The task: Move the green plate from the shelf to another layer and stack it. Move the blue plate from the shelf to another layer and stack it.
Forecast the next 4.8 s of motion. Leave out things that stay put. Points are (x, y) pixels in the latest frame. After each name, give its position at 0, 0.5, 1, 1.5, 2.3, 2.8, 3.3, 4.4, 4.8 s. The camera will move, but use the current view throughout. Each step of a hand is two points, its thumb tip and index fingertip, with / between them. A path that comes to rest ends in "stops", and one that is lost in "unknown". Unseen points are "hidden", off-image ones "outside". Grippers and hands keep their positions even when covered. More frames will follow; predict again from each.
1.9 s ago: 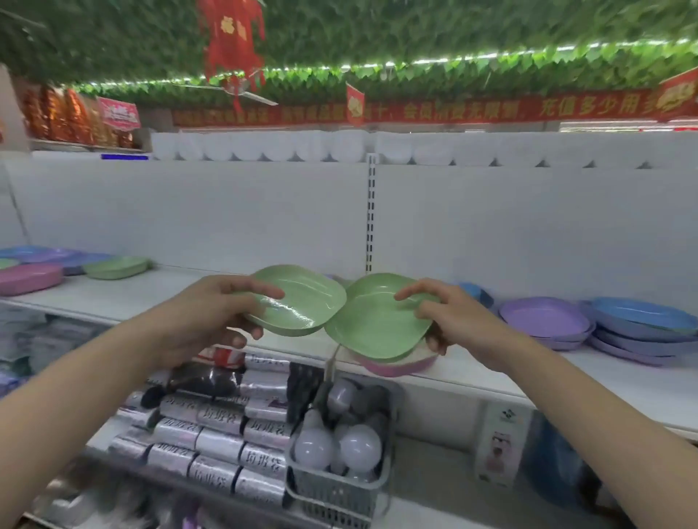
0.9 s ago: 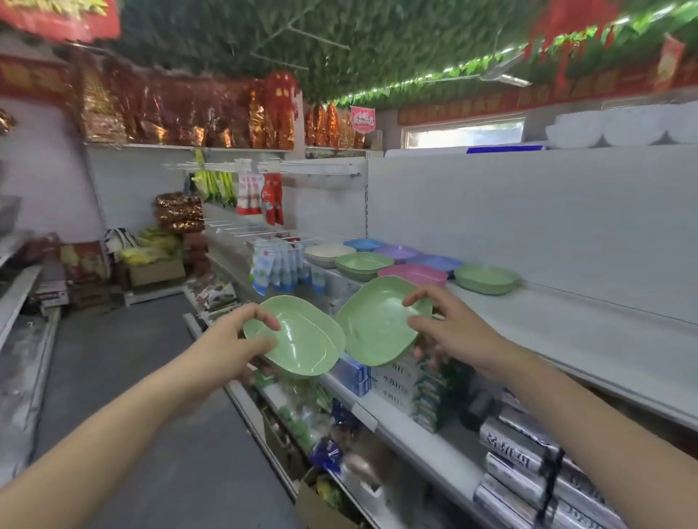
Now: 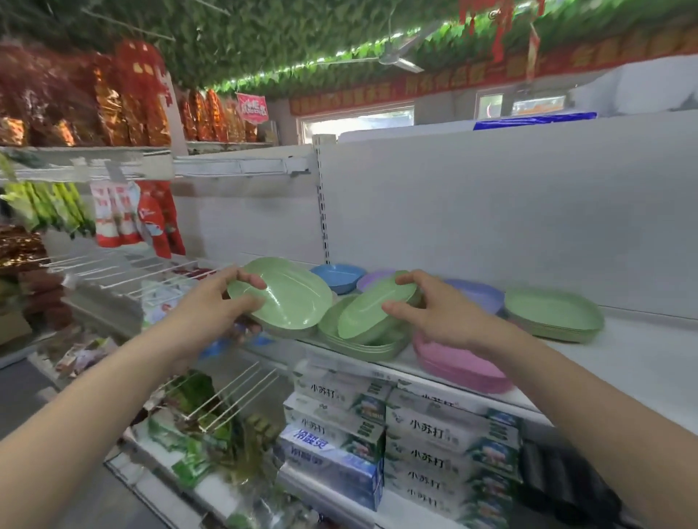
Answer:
green oval plate: (284, 294) (328, 274) (433, 273) (544, 290) (567, 321) (557, 309) stops
green square plate: (377, 309) (365, 320) (366, 313) stops
left hand: (262, 300)/(265, 289) (289, 276)/(296, 266) (396, 272)/(403, 262) (534, 283)/(537, 273) (621, 312)/(629, 305) outside unknown
right hand: (383, 302)/(394, 283) (354, 330)/(391, 323) (476, 306)/(494, 325) (680, 346)/(677, 352) outside outside unknown

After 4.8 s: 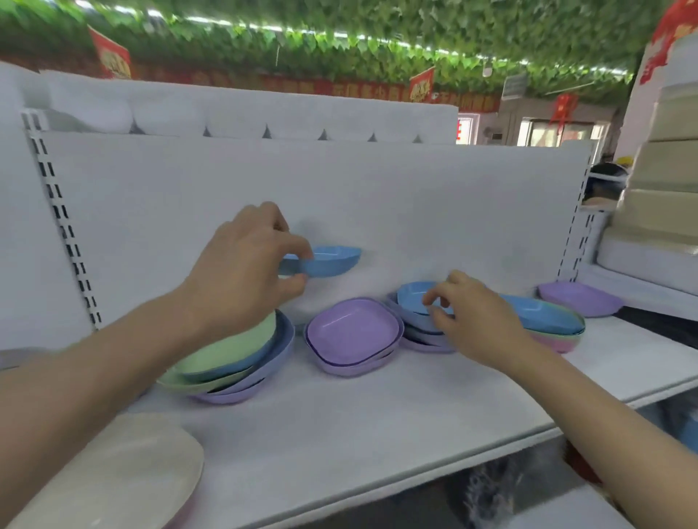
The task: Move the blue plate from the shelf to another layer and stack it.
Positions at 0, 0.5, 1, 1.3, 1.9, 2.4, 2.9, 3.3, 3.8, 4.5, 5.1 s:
blue oval plate: (320, 262) (360, 290) (375, 317) (335, 297) outside hidden hidden hidden hidden hidden hidden
blue oval plate: (423, 297) (432, 298) (440, 273) (423, 266) (42, 380) hidden hidden hidden hidden hidden hidden
left hand: (302, 277)/(308, 260) (353, 282)/(351, 291) (348, 318)/(370, 315) (308, 301)/(333, 300) outside unknown
right hand: (430, 304)/(425, 303) (459, 300)/(467, 311) (471, 282)/(469, 275) (466, 256)/(466, 271) (135, 357)/(99, 364) unknown

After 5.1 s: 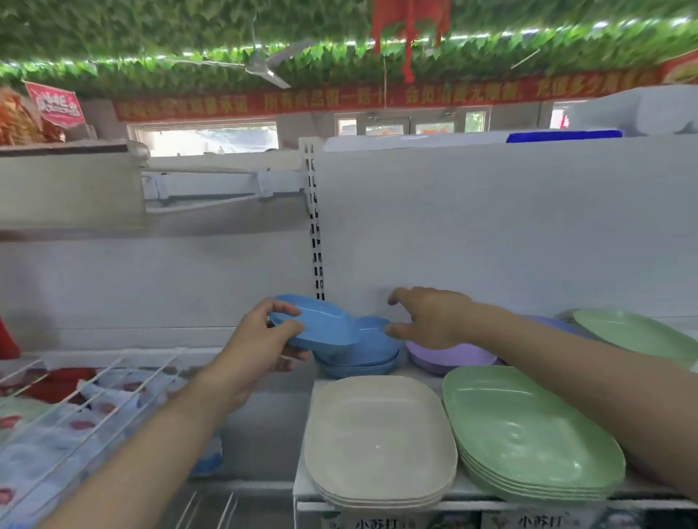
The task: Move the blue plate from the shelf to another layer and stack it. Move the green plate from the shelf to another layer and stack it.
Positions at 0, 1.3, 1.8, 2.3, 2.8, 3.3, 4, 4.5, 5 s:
blue oval plate: (314, 323) (363, 338) hidden hidden hidden hidden hidden hidden hidden
left hand: (300, 324)/(299, 317) (348, 341)/(356, 330) outside unknown
right hand: (383, 325)/(391, 299) (414, 350)/(416, 336) outside unknown

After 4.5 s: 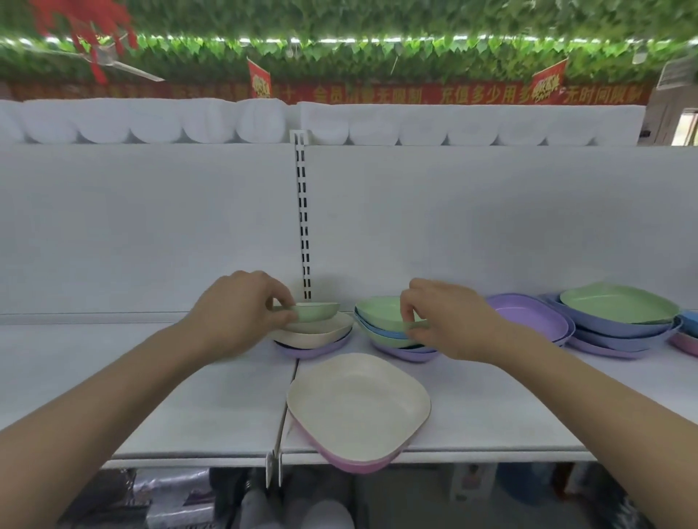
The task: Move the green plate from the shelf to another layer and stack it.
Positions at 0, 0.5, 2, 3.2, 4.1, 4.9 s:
green oval plate: (305, 311) (300, 314) outside outside outside outside
green oval plate: (390, 312) (387, 301) outside outside outside outside
left hand: (293, 309)/(292, 312) (275, 322)/(278, 325) outside outside outside outside
right hand: (407, 326)/(410, 320) (418, 303)/(421, 312) outside outside outside outside

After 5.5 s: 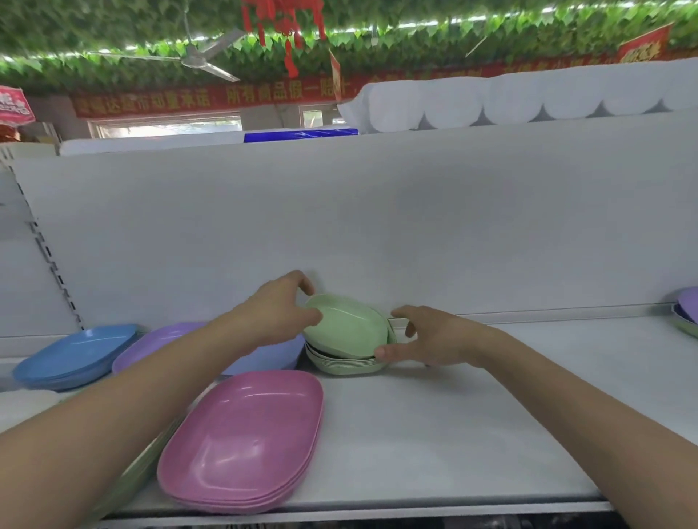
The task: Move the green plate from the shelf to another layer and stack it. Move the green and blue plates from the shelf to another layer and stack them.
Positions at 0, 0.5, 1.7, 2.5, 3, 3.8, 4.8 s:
left hand: (318, 313)/(314, 295) (326, 345)/(311, 345) (496, 516)/(519, 488) unknown
right hand: (375, 352)/(390, 310) (374, 355)/(385, 333) outside/(557, 513) unknown

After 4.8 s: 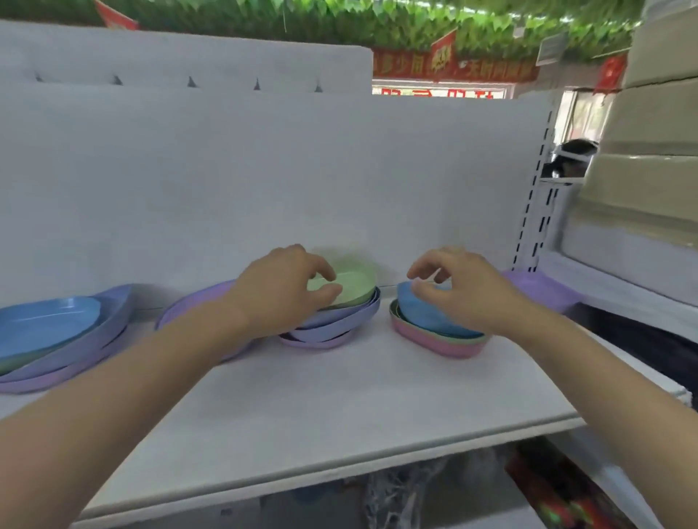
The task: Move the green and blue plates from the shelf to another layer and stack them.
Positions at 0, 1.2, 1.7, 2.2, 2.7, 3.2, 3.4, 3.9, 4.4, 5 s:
green oval plate: (347, 284) (265, 287) outside hidden hidden hidden hidden hidden hidden outside
blue oval plate: (431, 311) (377, 282) outside hidden hidden hidden hidden hidden hidden outside
left hand: (338, 283)/(336, 277) (247, 265)/(232, 301) unknown
right hand: (410, 282)/(409, 280) (409, 264)/(426, 283) outside unknown

